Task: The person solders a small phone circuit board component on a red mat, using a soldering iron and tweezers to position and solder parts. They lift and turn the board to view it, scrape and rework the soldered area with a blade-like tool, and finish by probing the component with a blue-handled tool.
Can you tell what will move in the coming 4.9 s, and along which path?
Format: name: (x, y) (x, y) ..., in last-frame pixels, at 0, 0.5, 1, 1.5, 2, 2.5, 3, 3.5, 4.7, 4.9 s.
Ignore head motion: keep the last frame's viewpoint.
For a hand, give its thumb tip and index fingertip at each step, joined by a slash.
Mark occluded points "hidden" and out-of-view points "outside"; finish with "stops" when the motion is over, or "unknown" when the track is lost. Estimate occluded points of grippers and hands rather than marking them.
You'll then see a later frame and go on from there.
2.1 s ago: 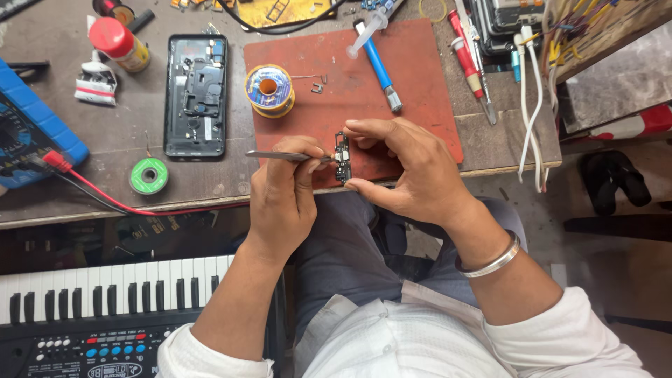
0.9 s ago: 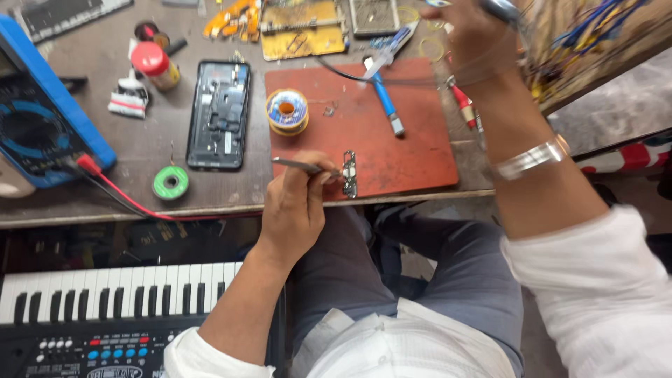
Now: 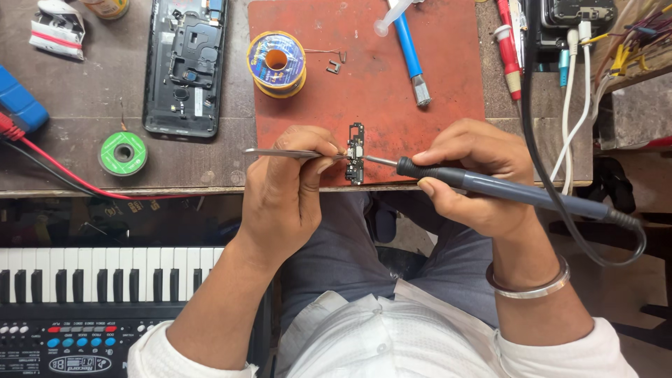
metal tweezers: (292, 153) (291, 159) (292, 161) (292, 163) (293, 163) (295, 161) (298, 160) (302, 147) (299, 116) (298, 116)
grey-blue corded soldering iron: (494, 187) (492, 192) (489, 196) (488, 196) (486, 195) (481, 195) (477, 200) (455, 174) (421, 144) (421, 146)
left hand: (330, 154)/(327, 147) (329, 158)/(327, 150) (329, 158)/(331, 150) (329, 158)/(331, 153) (329, 157)/(330, 154) (328, 157)/(330, 153) (326, 156)/(329, 153) (321, 149)/(325, 144) (317, 110)/(321, 109) (315, 112)/(319, 110)
right hand: (427, 184)/(425, 158) (418, 190)/(416, 164) (416, 192)/(412, 166) (414, 191)/(411, 166) (413, 190)/(411, 166) (411, 189)/(408, 166) (408, 192)/(405, 168) (399, 175)/(397, 158) (381, 148)/(378, 135) (381, 148)/(375, 134)

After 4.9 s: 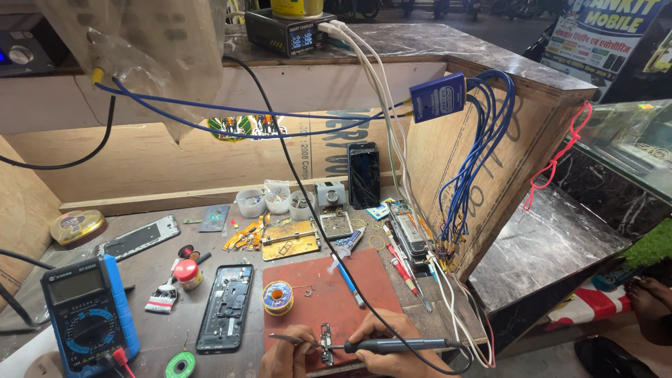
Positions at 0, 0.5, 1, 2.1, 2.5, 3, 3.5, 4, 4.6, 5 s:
grey-blue corded soldering iron: (394, 345) (393, 347) (392, 348) (419, 357) stops
left hand: (307, 333)/(310, 331) (306, 335)/(309, 334) (305, 338)/(309, 337) (309, 347)/(310, 345) stops
right hand: (363, 354)/(356, 343) (363, 357)/(356, 344) (362, 358)/(355, 345) (375, 370)/(365, 352) stops

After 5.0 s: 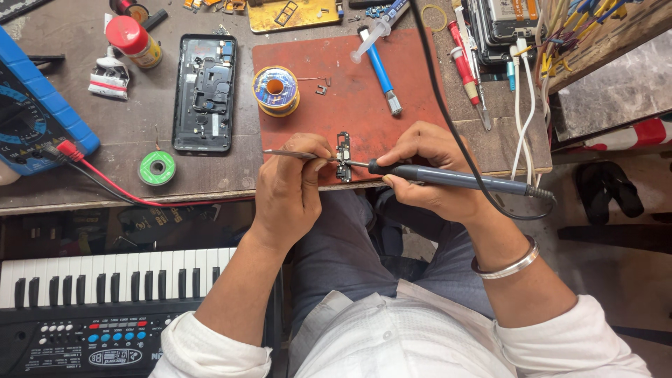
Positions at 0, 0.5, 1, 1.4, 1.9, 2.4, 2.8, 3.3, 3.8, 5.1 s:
metal tweezers: (299, 155) (300, 155) (300, 156) (299, 156) (297, 158) (291, 168) (289, 172) (273, 165) (291, 163) (300, 165)
grey-blue corded soldering iron: (445, 177) (445, 178) (445, 179) (445, 178) (480, 157) (477, 159) (481, 160) (480, 160) (468, 129) outside
left hand: (324, 153)/(324, 153) (324, 154)/(324, 153) (323, 154)/(323, 152) (322, 154)/(322, 153) (322, 156)/(322, 155) (315, 165)/(317, 162) (313, 167)/(314, 163) (307, 162)/(304, 159) (304, 157)/(300, 149) (317, 146)/(319, 137)
right hand: (389, 181)/(385, 163) (390, 181)/(386, 163) (389, 182)/(385, 163) (388, 180)/(384, 163) (424, 153)/(423, 138) (428, 149)/(429, 138) (428, 152)/(429, 143) (429, 150)/(428, 142) (433, 121)/(433, 98) outside

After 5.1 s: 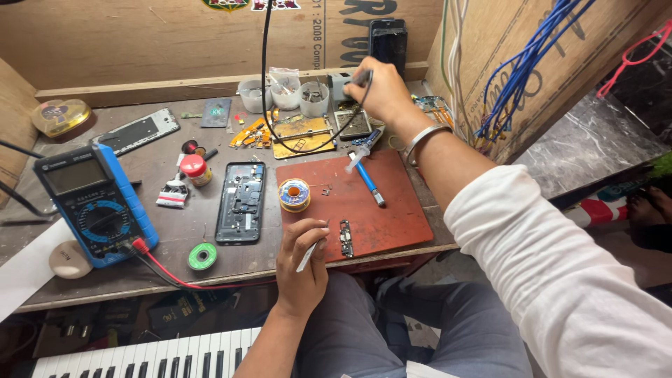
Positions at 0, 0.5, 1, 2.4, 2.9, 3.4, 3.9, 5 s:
small black phone circuit board: (345, 238) (345, 238) (346, 244) (390, 284) (391, 288) (390, 289) (393, 287) (392, 282)
metal tweezers: (308, 255) (296, 253) (283, 254) (287, 251) stops
left hand: (321, 238)/(323, 230) (313, 239)/(312, 233) (302, 250)/(301, 245) (307, 258)/(293, 243) (308, 257)/(299, 249) (307, 258)/(294, 245) (309, 257)/(299, 250) (310, 254)/(304, 260)
right hand: (334, 75)/(347, 67) (370, 159)/(372, 135) (343, 270)/(345, 225) (418, 330)/(444, 267) (421, 335)/(447, 278) (421, 337)/(447, 281) (422, 336)/(448, 280) (420, 326)/(445, 275)

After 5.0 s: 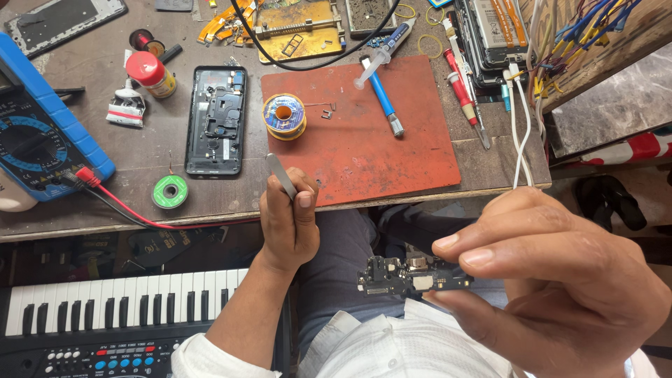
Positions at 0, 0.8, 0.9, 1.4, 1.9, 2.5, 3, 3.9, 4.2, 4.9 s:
small black phone circuit board: (414, 275) (413, 270) (413, 270) (405, 261) (384, 225) (356, 182) (348, 175) (338, 157) (332, 145) (323, 144)
metal tweezers: (285, 180) (286, 180) (286, 180) (286, 180) (285, 185) (278, 186) (295, 194) (302, 163) (293, 143) (284, 133)
left hand: (307, 188)/(301, 193) (308, 188)/(302, 192) (308, 188)/(302, 192) (308, 188)/(302, 192) (310, 199)/(302, 191) (340, 187)/(302, 185) (342, 182)/(307, 181) (337, 162)/(318, 157) (330, 147)/(304, 144) (324, 141)/(299, 140)
right hand: (433, 295)/(481, 246) (434, 287)/(478, 242) (434, 287)/(478, 242) (425, 277)/(469, 239) (407, 243)/(431, 208) (367, 190)/(371, 170) (362, 183)/(361, 167) (357, 159)/(354, 150) (348, 147)/(342, 143) (335, 143)/(329, 134)

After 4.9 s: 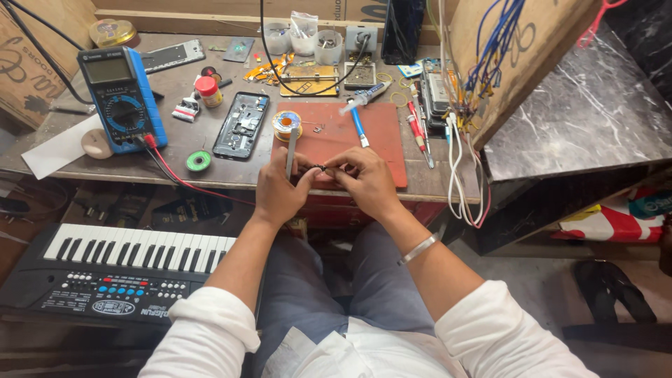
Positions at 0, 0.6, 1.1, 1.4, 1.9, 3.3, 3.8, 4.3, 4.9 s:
small black phone circuit board: (320, 168) (329, 179) (334, 184) (332, 186) (350, 167) (343, 185) (338, 183) (344, 180) (344, 179)
metal tweezers: (291, 153) (294, 171) (298, 178) (301, 179) (310, 153) (307, 163) (293, 167) (390, 146) (398, 177)
left hand: (321, 165)/(301, 161) (319, 183)/(301, 179) (323, 190)/(305, 186) (325, 192)/(306, 190) (293, 167)/(290, 160) (332, 189)/(330, 181) (334, 192)/(335, 181) (335, 190)/(329, 184) (332, 188)/(328, 184)
right hand: (331, 170)/(327, 162) (372, 163)/(366, 164) (349, 190)/(343, 174) (354, 187)/(349, 176) (365, 171)/(366, 164) (364, 162)/(361, 153) (306, 170)/(298, 164) (392, 146)/(391, 126) (375, 177)/(372, 157)

